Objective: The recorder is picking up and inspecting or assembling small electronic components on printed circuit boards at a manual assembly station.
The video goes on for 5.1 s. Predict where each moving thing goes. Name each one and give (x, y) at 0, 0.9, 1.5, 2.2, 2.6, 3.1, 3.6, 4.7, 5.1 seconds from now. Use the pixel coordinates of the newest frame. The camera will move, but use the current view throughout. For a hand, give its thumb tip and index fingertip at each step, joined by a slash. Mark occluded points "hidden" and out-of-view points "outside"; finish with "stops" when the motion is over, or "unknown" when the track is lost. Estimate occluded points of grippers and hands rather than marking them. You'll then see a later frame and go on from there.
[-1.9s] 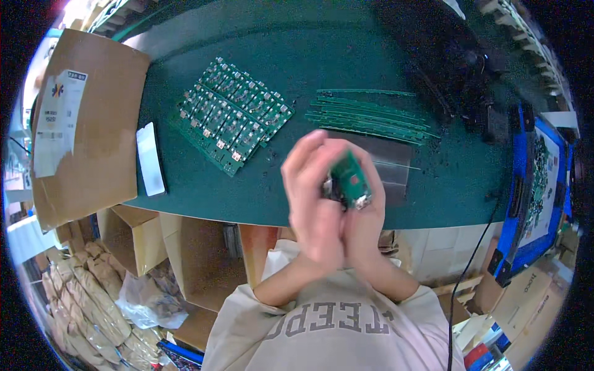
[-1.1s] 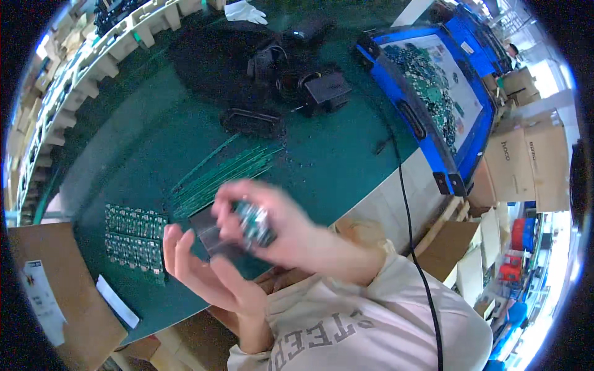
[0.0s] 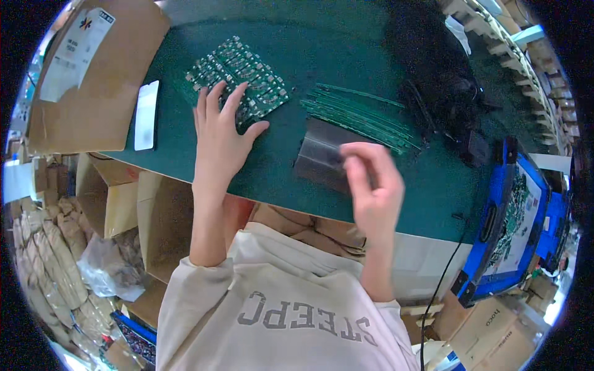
green circuit board panel: (221, 93) (346, 140) (346, 146) (341, 162) (343, 172) (344, 174) (346, 174) (348, 155) (358, 142)
left hand: (252, 114)/(246, 87) (289, 136)/(304, 124) (302, 137)/(314, 127) (298, 171)/(309, 164) (297, 187)/(304, 178) (300, 168)/(307, 162) (324, 174)/(331, 168) (303, 131)/(305, 115) (314, 124)/(323, 111)
right hand: (350, 164)/(345, 151) (405, 147)/(415, 123) (379, 169)/(376, 150) (374, 196)/(370, 182) (364, 207)/(360, 196) (375, 197)/(379, 185) (358, 188)/(359, 180) (391, 168)/(397, 153) (400, 163)/(402, 148)

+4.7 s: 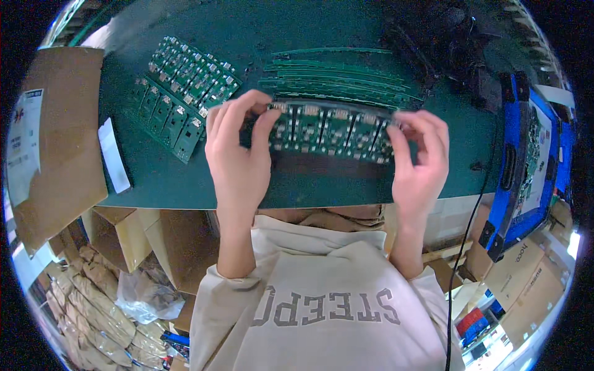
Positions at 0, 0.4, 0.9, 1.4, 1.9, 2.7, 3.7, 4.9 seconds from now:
green circuit board panel: (334, 131) (342, 112) (335, 129) (337, 113) (336, 105) (327, 95) (307, 90) (314, 163)
left hand: (273, 117)/(269, 98) (283, 105)/(288, 86) (270, 134)/(278, 117) (313, 112)/(320, 99) (314, 95)/(319, 93) (302, 74)/(304, 72) (291, 80)/(292, 79) (298, 142)/(312, 97)
right hand: (391, 130)/(395, 112) (400, 122)/(400, 105) (400, 140)/(399, 126) (356, 121)/(353, 107) (358, 99)/(353, 88) (352, 82)/(346, 76) (410, 56)/(404, 52) (313, 143)/(291, 109)

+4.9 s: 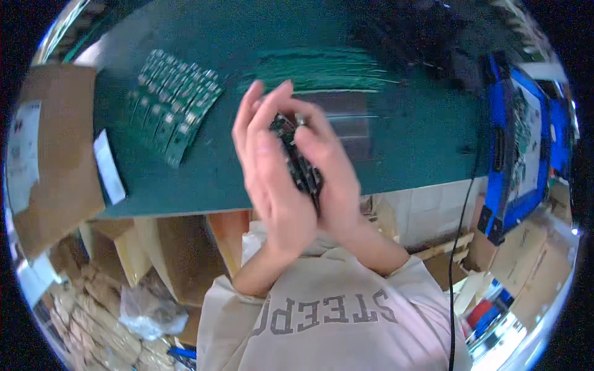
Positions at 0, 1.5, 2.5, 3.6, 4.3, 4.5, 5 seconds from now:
green circuit board panel: (180, 85) (180, 85) (179, 83) (324, 107) (325, 104) (325, 101) (315, 98)
thin green edge strip: (348, 115) (326, 93) hidden hidden hidden hidden hidden
left hand: (279, 136)/(292, 95) (285, 100)/(288, 89) (206, 130)/(182, 111) (256, 116)/(261, 94) (258, 111)/(262, 91) stops
right hand: (294, 137)/(273, 108) (526, 86)/(527, 78) (219, 102)/(229, 80) (390, 111)/(388, 100) (386, 104)/(385, 103) (386, 102)/(384, 102) (370, 106)/(369, 100)

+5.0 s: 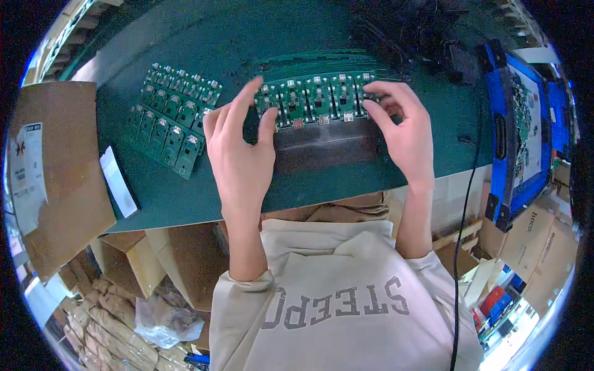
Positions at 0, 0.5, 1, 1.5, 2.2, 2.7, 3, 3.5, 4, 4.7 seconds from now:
green circuit board panel: (317, 100) (314, 102) (313, 102) (304, 103) (316, 104) (316, 66) (315, 62) (309, 58) (330, 99) (332, 119)
left hand: (264, 115)/(263, 93) (266, 112)/(266, 103) (283, 110)/(288, 101) (247, 136)/(248, 120) (261, 140)/(260, 113) (258, 109)/(250, 80) (264, 103)/(255, 75) (263, 101)/(248, 75) (263, 119)/(256, 100) (269, 132)/(268, 113)
right hand: (370, 103)/(369, 97) (364, 100)/(362, 90) (368, 92)/(364, 81) (321, 102)/(315, 94) (368, 121)/(370, 101) (368, 80)/(372, 64) (367, 76)/(371, 61) (364, 78)/(362, 60) (390, 99)/(393, 82) (386, 116)/(383, 100)

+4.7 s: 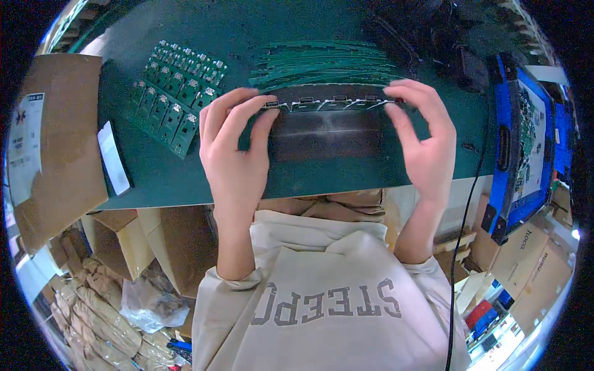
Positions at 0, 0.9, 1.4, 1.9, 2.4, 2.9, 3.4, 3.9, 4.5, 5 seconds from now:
green circuit board panel: (331, 103) (331, 128) (336, 128) (336, 132) (337, 141) (331, 141) (329, 142) (335, 141) (330, 134) (337, 135)
left hand: (267, 115)/(268, 95) (316, 151)/(328, 133) (321, 156)/(331, 138) (324, 161)/(332, 145) (322, 174)/(331, 158) (296, 167)/(285, 137) (290, 162)/(280, 130) (311, 170)/(305, 136) (327, 176)/(332, 149) (334, 180)/(333, 150)
right hand: (388, 109)/(386, 93) (355, 143)/(345, 128) (359, 149)/(348, 133) (360, 157)/(349, 142) (357, 167)/(348, 153) (380, 149)/(383, 128) (375, 159)/(384, 129) (361, 161)/(382, 121) (342, 152)/(365, 111) (339, 150)/(346, 121)

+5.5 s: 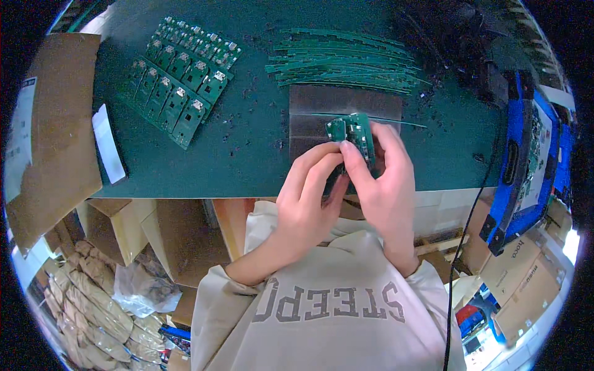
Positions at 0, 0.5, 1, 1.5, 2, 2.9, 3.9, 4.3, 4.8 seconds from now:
green circuit board panel: (351, 137) (354, 141) (364, 136) (536, 198) hidden hidden hidden hidden hidden
green circuit board panel: (166, 103) (166, 103) (166, 103) (166, 103) (166, 103) (130, 107) (356, 111) (353, 109) (350, 95)
thin green edge strip: (371, 119) (371, 119) (371, 119) (385, 118) hidden hidden hidden hidden hidden
left hand: (340, 180)/(343, 154) (342, 184)/(346, 163) (336, 184)/(349, 163) (333, 122)/(344, 105) (288, 81)/(286, 59) (171, 131)/(142, 115) (286, 136)/(313, 117) (304, 126)/(333, 120) (296, 106)/(316, 96)
right hand: (344, 155)/(352, 127) (346, 157)/(358, 122) (359, 139)/(363, 109) (534, 178)/(533, 184) (498, 133)/(500, 113) (303, 154)/(284, 139) (425, 97)/(422, 76) (411, 109)/(405, 103) (408, 87)/(404, 81)

